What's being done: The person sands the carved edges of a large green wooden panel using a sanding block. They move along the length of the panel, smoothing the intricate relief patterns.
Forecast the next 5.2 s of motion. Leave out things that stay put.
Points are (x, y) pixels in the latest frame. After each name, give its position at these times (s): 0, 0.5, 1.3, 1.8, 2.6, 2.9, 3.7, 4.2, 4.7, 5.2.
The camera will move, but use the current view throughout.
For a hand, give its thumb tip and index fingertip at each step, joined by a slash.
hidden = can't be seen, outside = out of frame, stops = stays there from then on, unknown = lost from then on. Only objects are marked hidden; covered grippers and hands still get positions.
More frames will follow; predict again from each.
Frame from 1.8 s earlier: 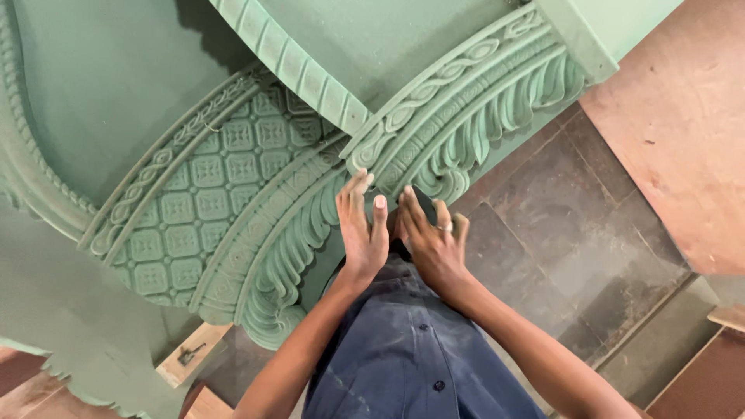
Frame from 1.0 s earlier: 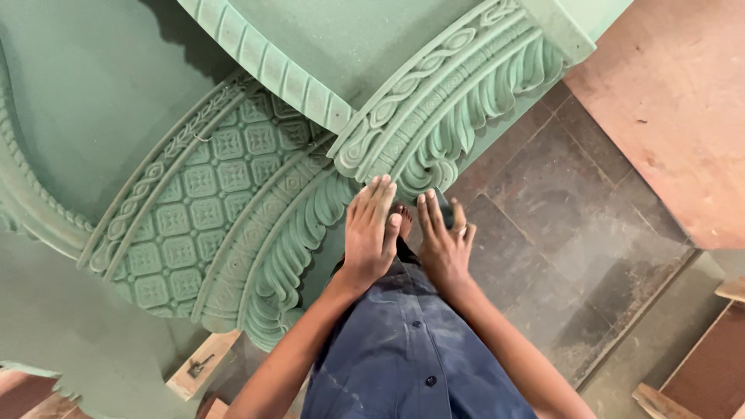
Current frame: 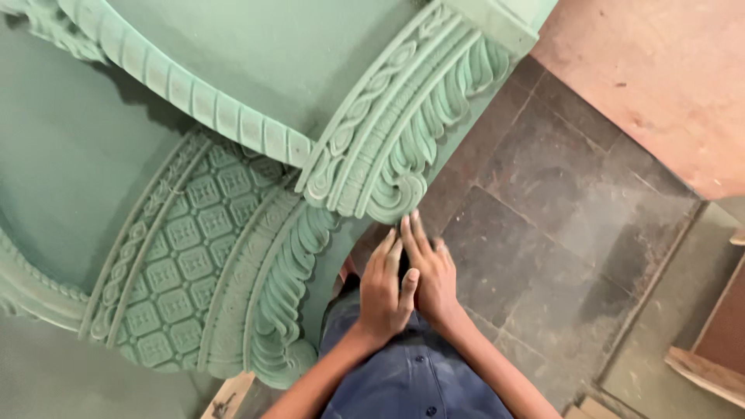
dark gray folded sandpaper: (421, 184) (412, 200) (386, 187) (369, 179) hidden hidden hidden hidden hidden hidden
dark gray folded sandpaper: hidden hidden hidden hidden (401, 115) (442, 59) (434, 70) (410, 105) (362, 184) (358, 170)
left hand: (410, 263)/(396, 234) (383, 248)/(364, 220) (368, 234)/(350, 204) (365, 230)/(350, 187) (424, 170)/(416, 107) (454, 126)/(447, 64) (444, 123)/(444, 69) (428, 149)/(426, 99) (382, 223)/(366, 179) (388, 214)/(370, 166)
right hand: (406, 258)/(406, 219) (411, 215)/(397, 183) (360, 241)/(357, 197) (367, 183)/(381, 156) (483, 62)/(503, 37) (497, 62)/(506, 40) (495, 65)/(501, 42) (498, 60)/(501, 40) stops

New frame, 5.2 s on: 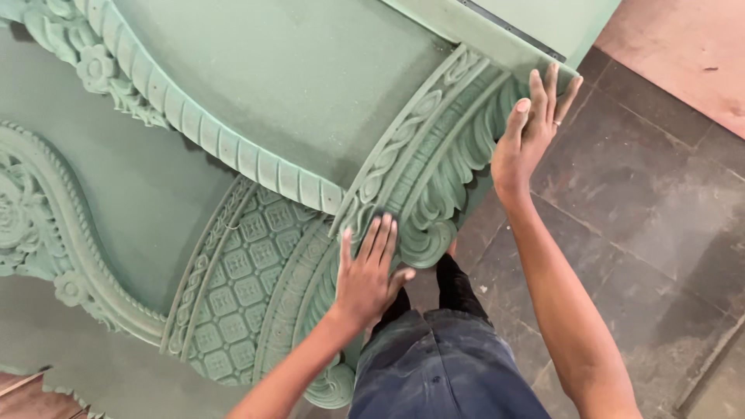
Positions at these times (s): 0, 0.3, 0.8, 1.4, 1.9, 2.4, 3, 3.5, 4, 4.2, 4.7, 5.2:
dark gray folded sandpaper: (383, 223) (398, 191) (489, 59) (425, 136) (411, 183) (391, 205) (351, 248) (367, 238) (377, 223) (433, 115) (472, 61) (479, 54)
left hand: (414, 267)/(395, 218) (428, 238)/(412, 185) (498, 132)/(493, 64) (453, 189)/(440, 129) (432, 233)/(419, 183) (426, 264)/(402, 206) (346, 265)/(337, 257) (367, 249)/(350, 254) (375, 223)/(369, 233) (413, 148)/(417, 141) (440, 102)/(444, 97) (464, 72)/(460, 63)
right hand: (524, 103)/(532, 75) (528, 104)/(530, 73) (536, 103)/(530, 76) (535, 98)/(531, 72) (532, 99)/(527, 70) (520, 107)/(515, 82) (497, 105)/(511, 83) (502, 107)/(516, 85) (510, 107)/(521, 86) (510, 111)/(521, 89) (503, 110)/(514, 89) (504, 108)/(516, 85)

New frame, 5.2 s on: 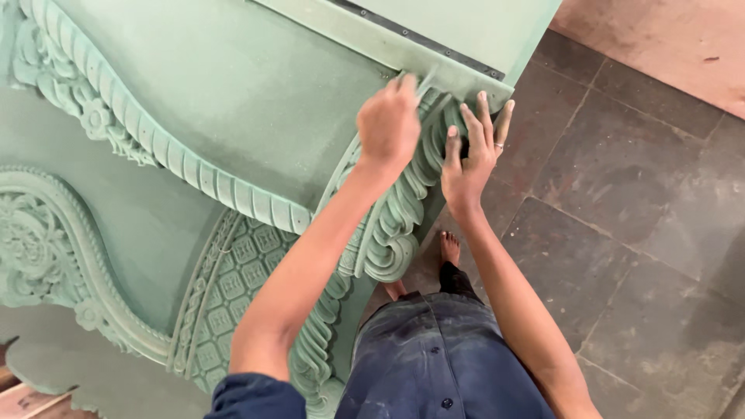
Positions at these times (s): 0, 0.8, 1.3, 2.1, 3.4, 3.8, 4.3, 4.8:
dark gray folded sandpaper: (463, 147) (469, 147) (472, 147) (467, 160) hidden (325, 309) (315, 256) (320, 246)
dark gray folded sandpaper: (425, 84) (430, 92) (407, 114) (386, 156) (317, 315) (313, 316) (313, 323) (318, 319)
left hand: (414, 101)/(408, 94) (409, 122)/(413, 115) (406, 127)/(403, 122) (386, 163)/(376, 169) (323, 314)/(322, 323) (324, 317)/(313, 309) stops
right hand: (455, 130)/(462, 109) (459, 130)/(467, 110) (460, 132)/(466, 112) (455, 147)/(463, 127) (443, 132)/(453, 112) (334, 309)/(313, 288) (319, 267)/(290, 269) (317, 250)/(295, 244)

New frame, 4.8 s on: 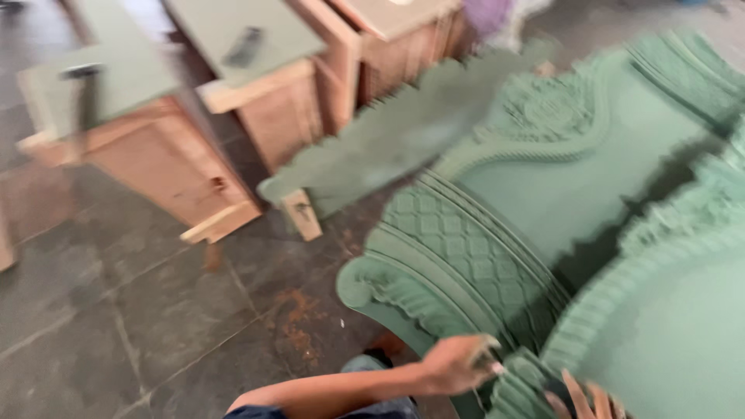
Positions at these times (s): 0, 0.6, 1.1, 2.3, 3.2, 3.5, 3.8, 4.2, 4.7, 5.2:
dark gray folded sandpaper: (563, 393) (591, 389) (593, 402) (613, 408) outside outside outside outside outside hidden
dark gray folded sandpaper: (489, 356) (509, 349) hidden hidden hidden hidden hidden hidden hidden hidden
left hand: (499, 371)/(496, 350) (518, 362)/(518, 343) (527, 366)/(528, 349) (518, 364)/(518, 341) (535, 402)/(540, 362) outside/(555, 373) outside/(554, 392) (534, 401)/(539, 360) (536, 373)/(537, 334) unknown
right hand: (559, 389)/(570, 369) (524, 379)/(561, 375) (560, 398)/(578, 377) (558, 389)/(586, 369) outside outside/(605, 409) outside outside (574, 414)/(573, 387) (549, 396)/(547, 372)

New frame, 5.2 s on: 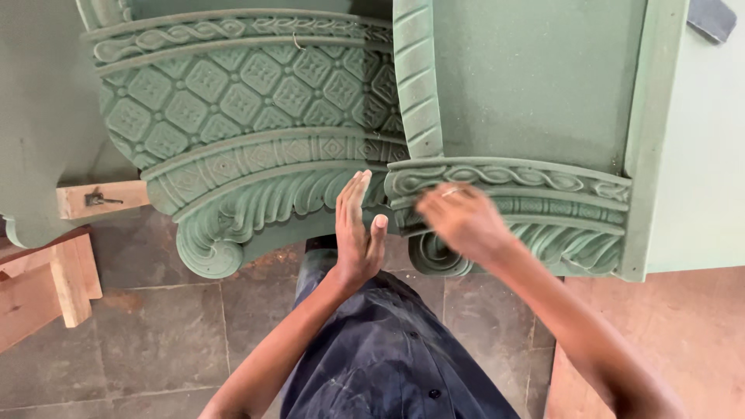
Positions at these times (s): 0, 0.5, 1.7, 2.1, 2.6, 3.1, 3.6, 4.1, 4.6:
dark gray folded sandpaper: hidden hidden hidden hidden (536, 233) (552, 246) (547, 247) (550, 254) (551, 259)
dark gray folded sandpaper: hidden hidden hidden hidden (498, 227) (477, 185) (548, 197) (615, 208) (620, 216)
right hand: (432, 216)/(416, 199) (422, 217)/(413, 206) (587, 198)/(568, 182) (591, 208)/(574, 183) (533, 237)/(545, 230) (554, 242)/(567, 238) (552, 237)/(563, 232) (553, 241)/(565, 237) (559, 248)/(571, 245)

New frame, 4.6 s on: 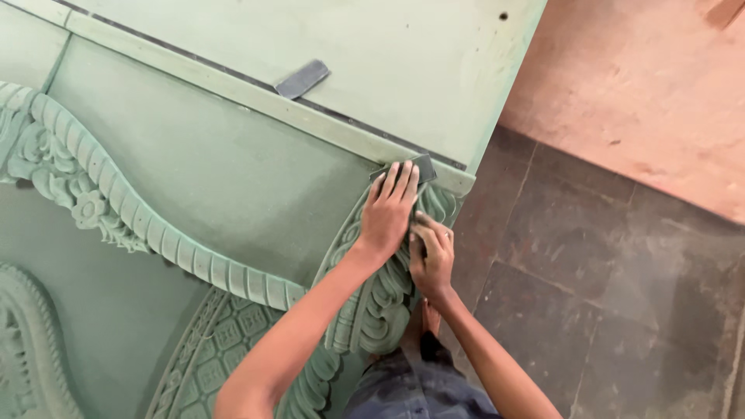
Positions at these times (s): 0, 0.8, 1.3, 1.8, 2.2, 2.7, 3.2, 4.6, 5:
dark gray folded sandpaper: (421, 243) (440, 234) (335, 310) (334, 330) (329, 326) (333, 339) (337, 353) (399, 296) (399, 295)
dark gray folded sandpaper: (412, 172) (359, 319) (330, 343) (328, 354) (324, 361) (308, 366) (310, 343) hidden hidden
left hand: (410, 201)/(410, 174) (368, 354)/(355, 323) (342, 338)/(345, 328) (337, 364)/(342, 367) (329, 369)/(333, 374) (312, 371)/(317, 357) (311, 343)/(307, 351) (336, 280)/(334, 263) (348, 247)/(348, 242)
right hand: (416, 232)/(416, 223) (437, 232)/(441, 215) (354, 313)/(355, 297) (344, 340)/(333, 322) (348, 339)/(337, 325) (326, 355)/(312, 341) (325, 352)/(316, 339) (386, 281)/(383, 274) (387, 283)/(384, 275)

